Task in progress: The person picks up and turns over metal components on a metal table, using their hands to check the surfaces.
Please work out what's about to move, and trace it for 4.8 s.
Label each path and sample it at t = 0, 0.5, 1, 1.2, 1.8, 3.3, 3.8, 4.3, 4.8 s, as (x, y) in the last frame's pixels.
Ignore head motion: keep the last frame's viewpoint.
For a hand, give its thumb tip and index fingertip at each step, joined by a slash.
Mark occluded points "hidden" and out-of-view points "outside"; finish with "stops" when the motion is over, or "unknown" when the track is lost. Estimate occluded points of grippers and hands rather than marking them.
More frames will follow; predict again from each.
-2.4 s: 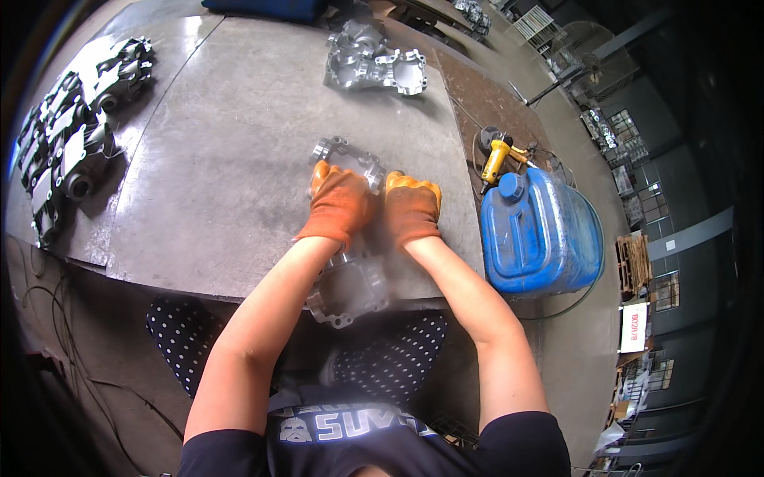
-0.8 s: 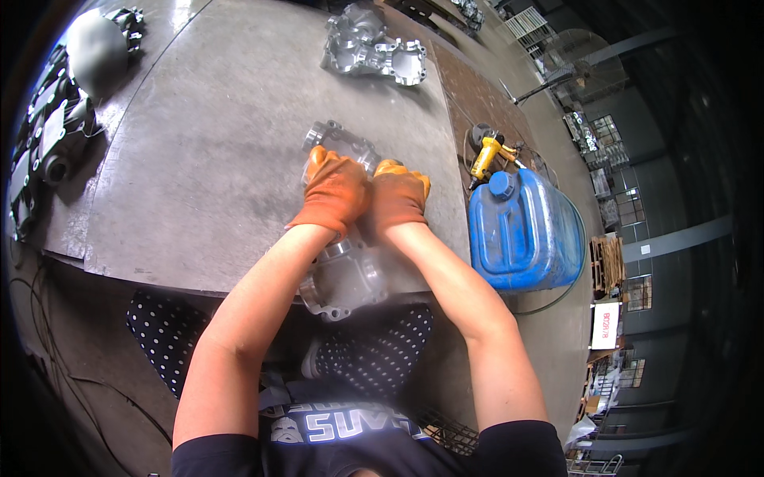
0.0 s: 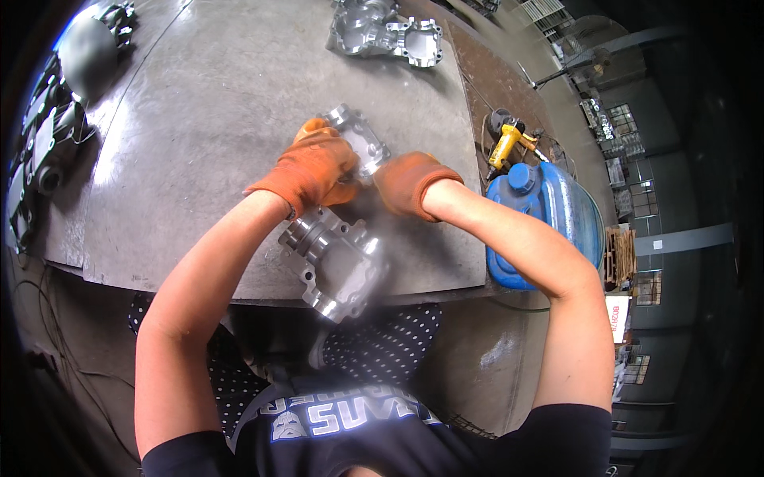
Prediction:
tied pair of silver cast housing halves: (340, 215) (319, 205) (317, 184) (328, 166) (340, 198) (159, 96) (136, 70) stops
tied pair of silver cast housing halves: (386, 38) (386, 38) (386, 38) (386, 38) (386, 38) (386, 38) (386, 38) (385, 32) (315, 139)
small handheld deburring tool: hidden (380, 186) (385, 201) (387, 209) (393, 227) (249, 72) (423, 163) (430, 192) (442, 178)
left hand: (352, 187)/(341, 174) (346, 178)/(337, 167) (300, 140)/(312, 127) (268, 195)/(274, 162) (320, 280)/(320, 248) (209, 164)/(186, 133) (262, 173)/(266, 133) (349, 86)/(356, 51) (229, 146)/(248, 131)
right hand: (395, 194)/(400, 190) (383, 198)/(371, 189) (368, 283)/(364, 262) (430, 210)/(429, 189) (388, 241)/(398, 220) (242, 80)/(241, 67) (409, 180)/(420, 159) (420, 209)/(430, 196) (427, 187)/(442, 178)

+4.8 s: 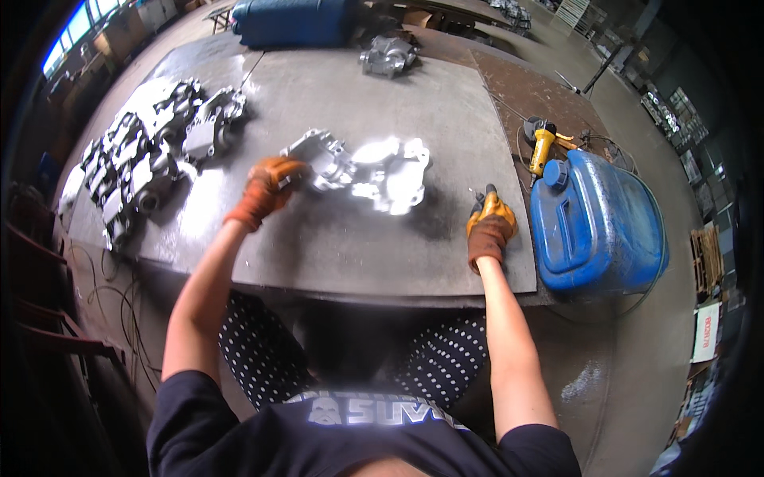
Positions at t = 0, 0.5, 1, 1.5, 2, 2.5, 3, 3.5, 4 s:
tied pair of silver cast housing halves: (355, 171) (317, 209) (327, 209) (327, 208) (328, 207) (330, 208) (333, 212) (332, 211) (330, 193)
small handheld deburring tool: (487, 194) (429, 208) hidden hidden hidden hidden hidden hidden (427, 228)
left hand: (293, 183)/(305, 170) (346, 286)/(338, 270) (367, 288)/(356, 271) (373, 287)/(358, 273) (376, 286)/(359, 275) (371, 291)/(356, 275) (346, 297)/(343, 275) (340, 298)/(341, 273) (387, 263)/(377, 234)
right hand: (474, 205)/(488, 195) (434, 224)/(441, 203) (399, 251)/(399, 243) (396, 258)/(400, 249) (399, 255)/(402, 250) (413, 266)/(408, 250) (408, 276)/(399, 270) (395, 266)/(390, 265) (425, 238)/(430, 233)

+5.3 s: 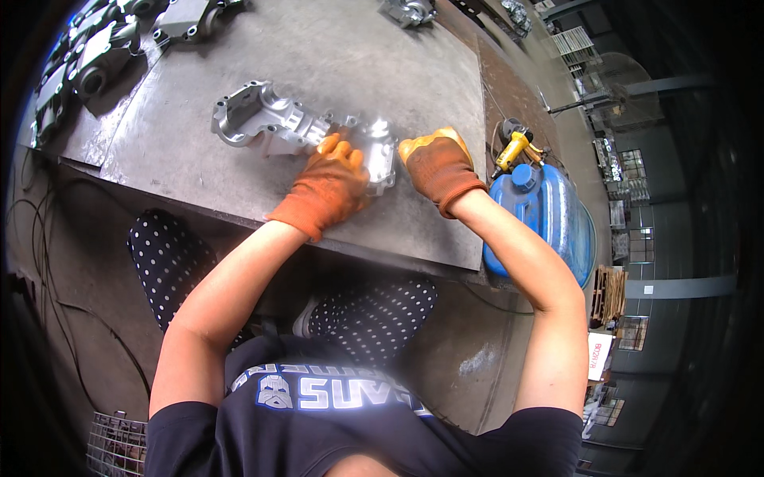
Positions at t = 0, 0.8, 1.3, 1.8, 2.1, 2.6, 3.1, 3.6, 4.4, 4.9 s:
tied pair of silver cast housing halves: (310, 131) (375, 173) (366, 144) (344, 141) (363, 146) (335, 146) (333, 144) (318, 148) (301, 151) (305, 133)
small handheld deburring tool: hidden (427, 183) (412, 163) (408, 144) (421, 146) (413, 148) (405, 151) (397, 153) (387, 195) (419, 173)
left hand: (362, 198)/(354, 176) (394, 119)/(408, 78) (362, 218)/(358, 174) (270, 182)/(304, 165) (346, 190)/(367, 145) (373, 177)/(372, 145) (372, 177)/(372, 149) (349, 180)/(363, 153) (307, 192)/(344, 171) (362, 171)/(365, 129)
right hand: (419, 159)/(418, 161) (426, 191)/(430, 175) (410, 145)/(411, 152) (398, 131)/(399, 138) (420, 147)/(425, 140) (423, 136)/(424, 132) (422, 140)/(424, 136) (419, 160)/(418, 153) (405, 206)/(400, 196) (415, 170)/(409, 176)

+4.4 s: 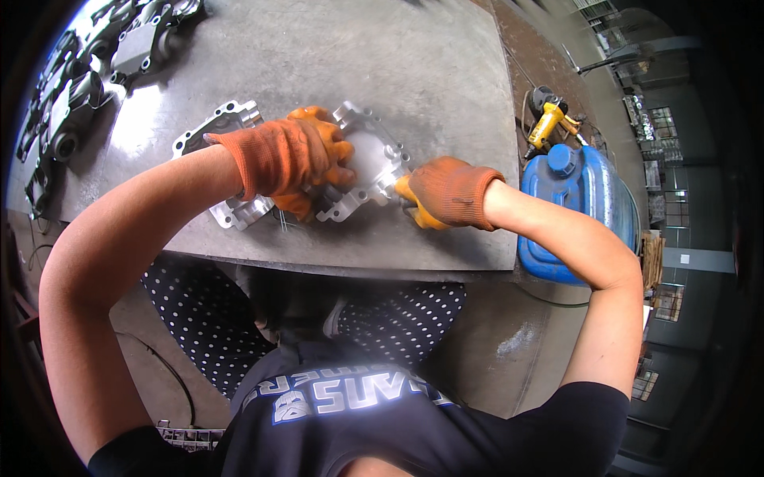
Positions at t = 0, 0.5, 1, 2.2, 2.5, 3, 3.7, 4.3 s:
tied pair of silver cast housing halves: (292, 163) (294, 141) (327, 164) (343, 172) (342, 173) (342, 173) (325, 174) (300, 172)
small handheld deburring tool: (401, 198) (435, 172) (404, 156) hidden hidden hidden hidden hidden
left hand: (306, 209)/(346, 178) (367, 176)/(365, 125) (321, 177)/(345, 124) (348, 193)/(328, 154) (351, 194)/(331, 156) (345, 186)/(337, 160) (323, 192)/(322, 149) (289, 196)/(314, 136)
right hand: (422, 211)/(417, 197) (429, 170)/(423, 175) (400, 160)/(405, 140) (401, 135)/(407, 125) (401, 135)/(407, 125) (404, 134)/(408, 128) (395, 158)/(393, 149) (385, 159)/(375, 154)

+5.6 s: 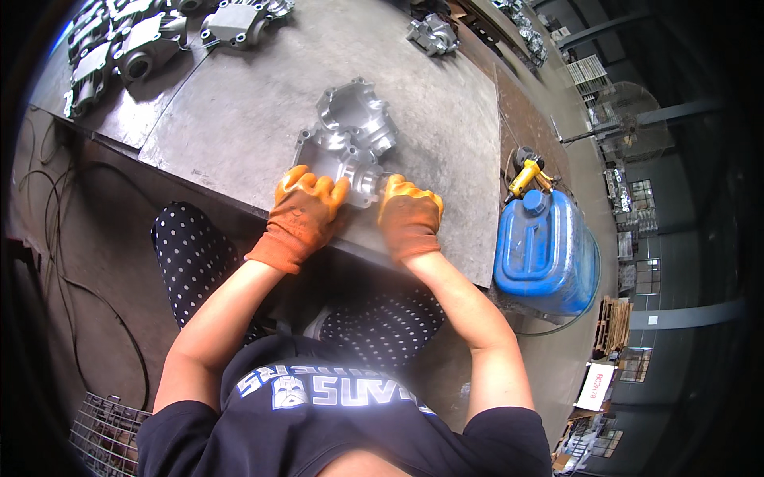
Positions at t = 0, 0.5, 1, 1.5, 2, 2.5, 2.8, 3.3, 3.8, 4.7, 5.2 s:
tied pair of silver cast housing halves: (346, 143) (346, 144) (353, 149) (353, 149) (359, 141) (353, 131) (365, 145) (355, 144) (355, 144) (350, 153) (345, 161)
small handheld deburring tool: hidden hidden hidden hidden (357, 204) (391, 159) (436, 181) hidden hidden hidden hidden
left hand: (341, 213)/(344, 185) (347, 214)/(341, 189) (324, 216)/(330, 186) (295, 194)/(325, 172) (305, 176)/(328, 152) (351, 125)/(363, 111) (359, 142)/(341, 137) (383, 214)/(378, 194) (386, 214)/(378, 200) (350, 225)/(365, 208) (323, 230)/(343, 218)
right hand: (396, 197)/(400, 189) (398, 198)/(402, 191) (390, 212)/(390, 214) (372, 222)/(368, 212) (359, 225)/(342, 205) (396, 180)/(392, 155) (432, 184)/(432, 174) (415, 204)/(423, 196) (412, 207)/(422, 202) (415, 230)/(416, 229) (390, 254)/(387, 243)

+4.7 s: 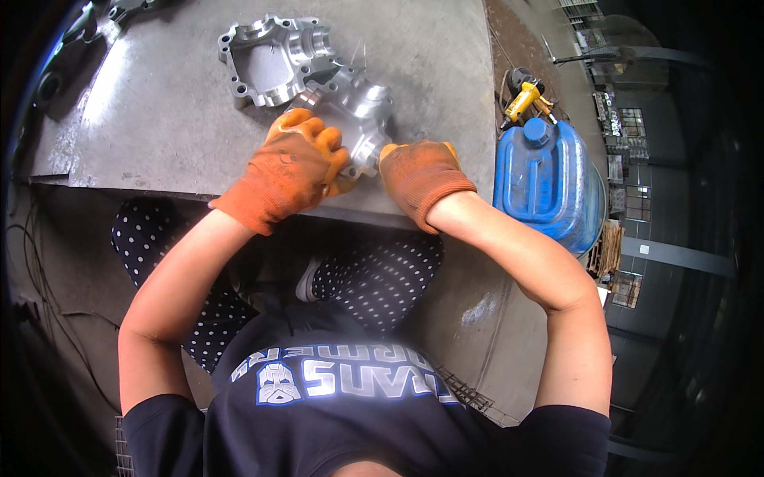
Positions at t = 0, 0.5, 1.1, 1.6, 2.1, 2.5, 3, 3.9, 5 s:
tied pair of silver cast housing halves: (310, 93) (305, 104) (317, 90) (341, 91) (354, 109) (356, 111) (348, 98) (306, 61) (351, 111)
small handheld deburring tool: hidden hidden (336, 198) (441, 117) (414, 64) (423, 88) (433, 119) (401, 70) hidden
left hand: (323, 180)/(339, 156) (290, 194)/(312, 175) (284, 75)/(306, 45) (365, 150)/(357, 111) (354, 122)/(357, 89) (360, 122)/(355, 96) (388, 119)/(366, 82) (301, 67)/(349, 26) (360, 120)/(339, 76)
right hand: (403, 175)/(404, 173) (375, 208)/(370, 194) (342, 219)/(323, 193) (433, 128)/(438, 110) (428, 68)/(425, 62) (425, 74)/(421, 72) (430, 120)/(425, 113) (401, 75)/(404, 65) (386, 70)/(390, 62)

